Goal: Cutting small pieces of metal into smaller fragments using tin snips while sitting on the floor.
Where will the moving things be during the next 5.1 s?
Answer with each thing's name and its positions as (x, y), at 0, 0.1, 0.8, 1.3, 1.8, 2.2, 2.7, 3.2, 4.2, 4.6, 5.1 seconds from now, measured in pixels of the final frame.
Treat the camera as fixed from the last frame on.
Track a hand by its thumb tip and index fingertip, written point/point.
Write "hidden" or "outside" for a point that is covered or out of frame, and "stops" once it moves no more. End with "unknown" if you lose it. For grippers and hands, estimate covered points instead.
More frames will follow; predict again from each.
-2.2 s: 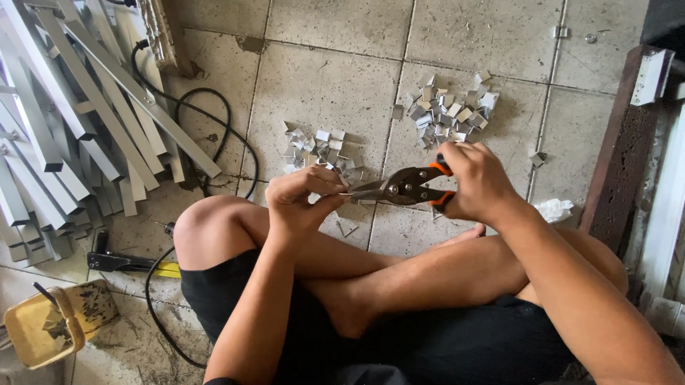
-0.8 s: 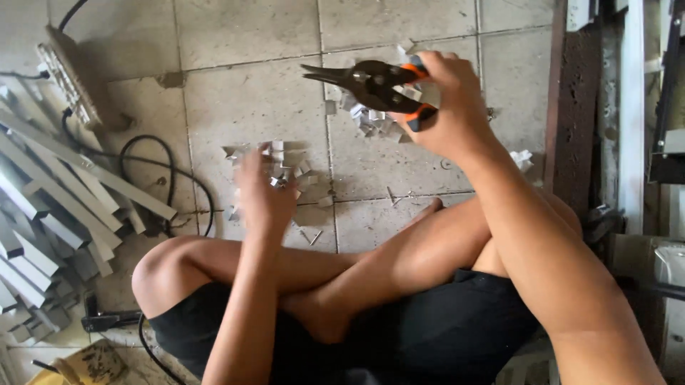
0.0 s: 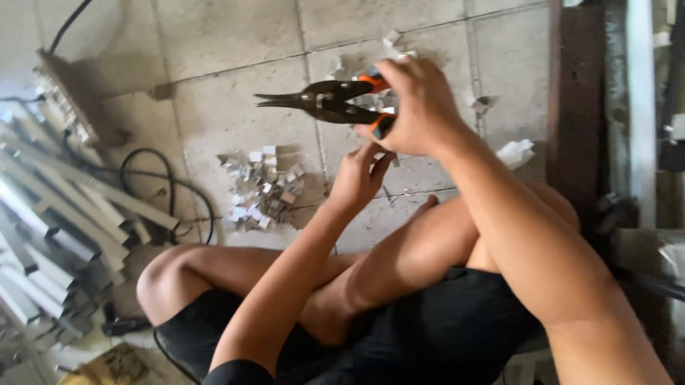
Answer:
tin snips with orange and black handles: (330, 103) (331, 108) (341, 146) (342, 160) (338, 166) (337, 134) (326, 158) (320, 181) (332, 174) stops
small aluminium angle piece: (392, 158) (375, 169) (286, 185) (261, 193) (268, 198) (267, 190) (263, 193) (252, 206) (249, 206) (250, 209) (243, 210)
left hand: (383, 164)/(385, 151) (371, 169)/(373, 167) (288, 200)/(293, 176) (265, 199)/(249, 183) (274, 201)/(269, 194) (268, 194)/(265, 183) (254, 195)/(260, 194) (246, 207)/(250, 207) (242, 208)/(244, 202) (241, 210)/(245, 204) (236, 212)/(238, 205)
right hand: (356, 131)/(377, 66) (358, 135)/(375, 62) (363, 170)/(363, 107) (360, 185)/(357, 117) (354, 188)/(354, 124) (355, 158)/(361, 115) (335, 174)/(337, 126) (331, 209)/(329, 144) (380, 179)/(348, 134) (371, 177)/(343, 137) (371, 166)/(346, 136)

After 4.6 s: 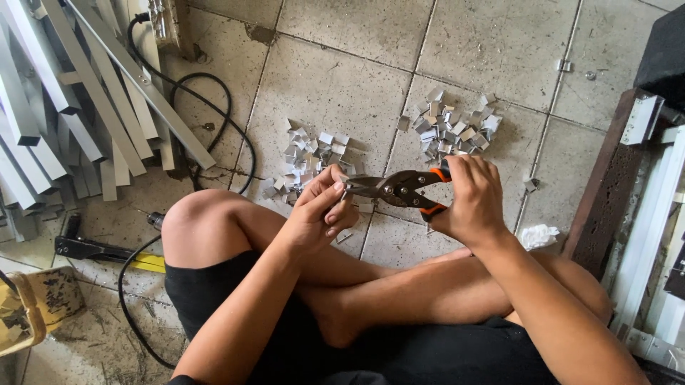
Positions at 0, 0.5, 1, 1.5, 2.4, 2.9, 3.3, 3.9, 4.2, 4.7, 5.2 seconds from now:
tin snips with orange and black handles: (402, 189) (400, 186) (405, 184) (400, 184) (491, 125) (562, 109) (513, 115) (407, 184) (405, 183) (404, 192) (440, 159)
small aluminium angle piece: hidden hidden hidden hidden hidden hidden (399, 143) (348, 180) (343, 185) (343, 197) (312, 192)
left hand: (337, 184)/(344, 181) (335, 184)/(341, 179) (335, 188)/(341, 185) (336, 192)/(342, 187) (350, 198)/(355, 186) (395, 158)/(396, 146) (399, 149)/(402, 139) (350, 179)/(337, 154) (340, 183)/(324, 164) (343, 201)/(312, 163) (327, 196)/(331, 177)
right hand: (444, 206)/(443, 163) (443, 197)/(441, 163) (435, 180)/(441, 172) (419, 197)/(431, 153) (469, 150)/(502, 132) (518, 143)/(559, 129) (489, 152)/(530, 128) (425, 212)/(442, 158) (430, 193)/(437, 168) (425, 196)/(429, 171) (454, 181)/(466, 160)

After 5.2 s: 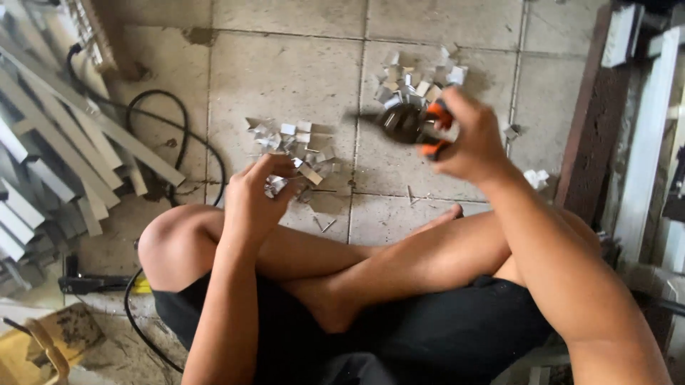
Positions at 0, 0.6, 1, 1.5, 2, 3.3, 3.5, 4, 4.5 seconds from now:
tin snips with orange and black handles: (404, 123) (440, 79) (439, 69) (417, 92) (350, 159) (389, 111) (447, 75) (452, 62) (426, 70)
small aluminium angle piece: hidden hidden (408, 132) (346, 163) (292, 161) (274, 177) hidden hidden hidden
left hand: (296, 185)/(293, 166) (401, 138)/(407, 113) (404, 137)/(408, 128) (338, 165)/(339, 160) (283, 163)/(286, 160) (294, 162)/(286, 154) (295, 170)/(292, 166) (396, 147)/(388, 124) (364, 148)/(367, 140)
right hand: (424, 144)/(429, 119) (442, 118)/(472, 83) (432, 116)/(474, 72) (421, 135)/(456, 91) (374, 169)/(385, 136) (394, 150)/(410, 132) (436, 116)/(467, 91) (441, 112)/(494, 54) (424, 125)/(466, 67)

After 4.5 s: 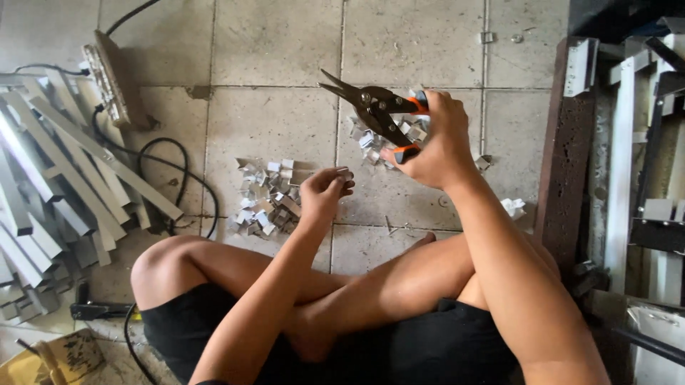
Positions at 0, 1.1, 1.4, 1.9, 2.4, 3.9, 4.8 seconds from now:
tin snips with orange and black handles: (377, 108) (348, 176) (336, 193) (338, 196) (362, 176) (342, 216) (404, 103)
small aluminium angle piece: (344, 172) (281, 180) (253, 206) (242, 220) (236, 248) (271, 247) hidden
left hand: (341, 178)/(345, 171) (289, 182)/(280, 179) (256, 202)/(246, 204) (248, 211)/(238, 213) (233, 241)/(230, 255) (263, 246)/(257, 262) (430, 208)/(428, 202)
right hand: (382, 156)/(412, 103) (360, 210)/(370, 153) (352, 209)/(349, 170) (360, 207)/(345, 164) (347, 196)/(355, 158) (366, 215)/(378, 195) (420, 146)/(441, 114)

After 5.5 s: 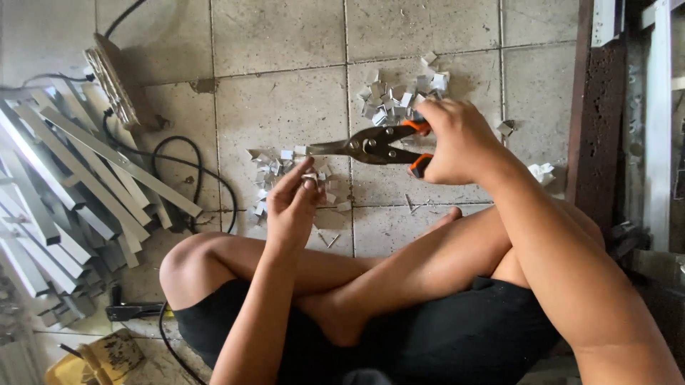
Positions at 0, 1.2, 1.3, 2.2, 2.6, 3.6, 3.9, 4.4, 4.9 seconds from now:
tin snips with orange and black handles: (374, 145) (373, 172) (370, 172) (527, 45) outside (363, 212) (354, 206) (465, 70) (443, 64)
small aluminium angle piece: (310, 179) (287, 182) (284, 184) hidden hidden hidden hidden hidden hidden
small aluminium bracket with holes: (505, 127) (505, 127) (505, 127) hidden hidden (236, 272) (195, 284) (428, 170) hidden
left hand: (310, 185)/(310, 162) (289, 180)/(271, 197) (288, 183)/(268, 197) (363, 165)/(354, 146) (503, 123)/(506, 110) (289, 254)/(264, 242) (262, 254)/(257, 254) (446, 176)/(441, 158) (389, 142)/(392, 122)
right hand: (430, 159)/(424, 130) (401, 185)/(392, 148) (399, 184)/(391, 144) (486, 84)/(532, 34) (555, 53)/outside (385, 219)/(364, 171) (375, 218)/(355, 171) (440, 118)/(461, 63) (427, 120)/(452, 54)

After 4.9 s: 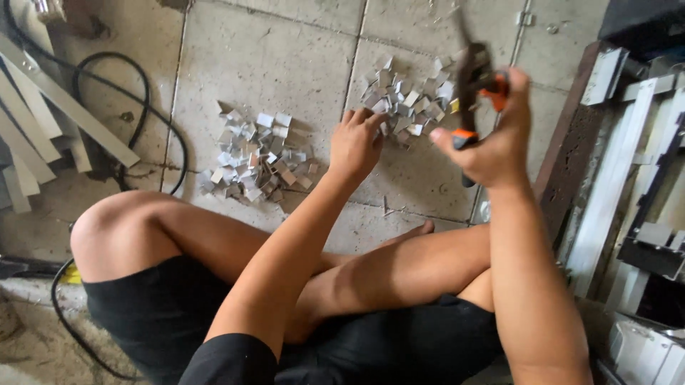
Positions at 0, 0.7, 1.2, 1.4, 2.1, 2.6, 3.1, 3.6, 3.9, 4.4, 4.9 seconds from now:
tin snips with orange and black handles: (474, 80) (455, 80) (468, 86) (473, 83) (337, 187) (350, 189) (344, 197) (417, 114) (541, 106) (585, 101) (511, 79)
small aluminium bracket with holes: hidden hidden (485, 195) (485, 195) (485, 195) (485, 195) (485, 195) (485, 195) (484, 201) (484, 206) (437, 168)
small aluminium angle piece: (381, 108) (385, 168) (413, 176) (423, 179) (245, 190) (234, 207) (237, 218) (229, 168) hidden hidden hidden
left hand: (378, 137)/(386, 117) (374, 200)/(355, 146) (422, 190)/(429, 171) (416, 189)/(429, 175) (241, 185)/(233, 184) (230, 194)/(231, 203) (234, 204)/(239, 216) (240, 173)/(247, 155) (321, 165)/(321, 137) (465, 209)/(464, 211) (387, 185)/(395, 171)
right hand: (439, 130)/(487, 73) (429, 134)/(473, 77) (441, 129)/(504, 63) (446, 129)/(497, 75) (349, 220)/(360, 156) (386, 199)/(379, 169) (365, 214)/(371, 174) (413, 141)/(448, 123) (501, 109)/(541, 94) (519, 123)/(569, 98) (462, 131)/(513, 81)

